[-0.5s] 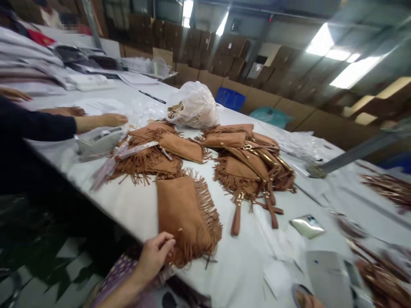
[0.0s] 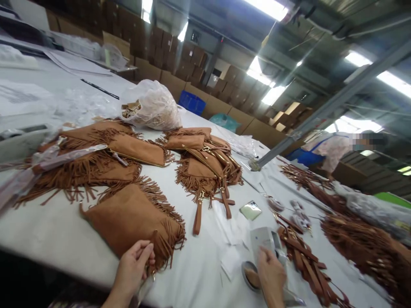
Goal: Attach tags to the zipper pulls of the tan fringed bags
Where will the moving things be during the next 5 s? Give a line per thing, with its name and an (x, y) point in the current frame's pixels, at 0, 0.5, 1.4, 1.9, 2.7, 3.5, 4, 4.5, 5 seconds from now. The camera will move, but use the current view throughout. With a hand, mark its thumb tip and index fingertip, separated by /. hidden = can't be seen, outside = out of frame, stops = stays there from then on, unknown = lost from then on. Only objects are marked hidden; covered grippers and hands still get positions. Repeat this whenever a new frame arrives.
small white tissue paper tag: (232, 258) (232, 258) (168, 247) (159, 254) (173, 238) (164, 244) (167, 251) (160, 255) (155, 255)
left hand: (155, 244)/(153, 246) (157, 244)/(155, 248) (157, 248)/(157, 252) (158, 249)/(153, 255) (157, 253)/(155, 260) (157, 254)/(154, 263) (144, 274)/(150, 261) (145, 266)/(152, 268) (152, 263)/(157, 260)

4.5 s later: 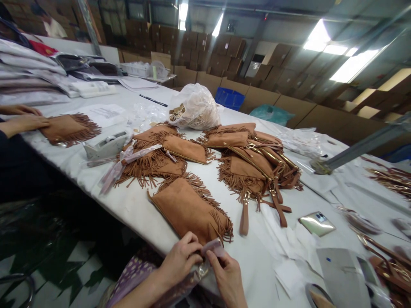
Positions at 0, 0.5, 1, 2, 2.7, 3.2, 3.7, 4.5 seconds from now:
small white tissue paper tag: (213, 249) (208, 248) (212, 245) (191, 271) (191, 271) (188, 271) stops
left hand: (199, 255)/(205, 259) (205, 255)/(209, 253) (205, 250)/(206, 253) (194, 269)/(192, 280) (196, 257)/(196, 275) (195, 256)/(193, 271) (194, 256)/(187, 266) (192, 251)/(192, 269)
right hand: (208, 251)/(205, 255) (204, 251)/(203, 252) (208, 250)/(206, 251) (202, 261)/(194, 272) (197, 263)/(193, 265) (200, 263)/(193, 279) (190, 259)/(188, 275) (194, 256)/(192, 277)

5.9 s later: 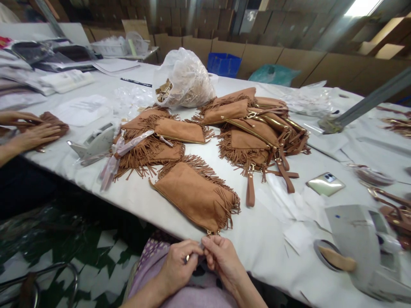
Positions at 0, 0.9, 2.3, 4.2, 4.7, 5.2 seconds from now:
left hand: (196, 252)/(204, 258) (203, 241)/(202, 253) (205, 243)/(204, 257) unknown
right hand: (204, 234)/(206, 250) (211, 227)/(206, 242) (203, 242)/(204, 251) outside unknown

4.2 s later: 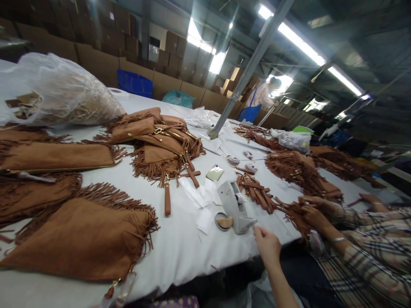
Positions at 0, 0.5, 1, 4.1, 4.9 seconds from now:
small white tissue paper tag: hidden (101, 297) (105, 295) hidden outside

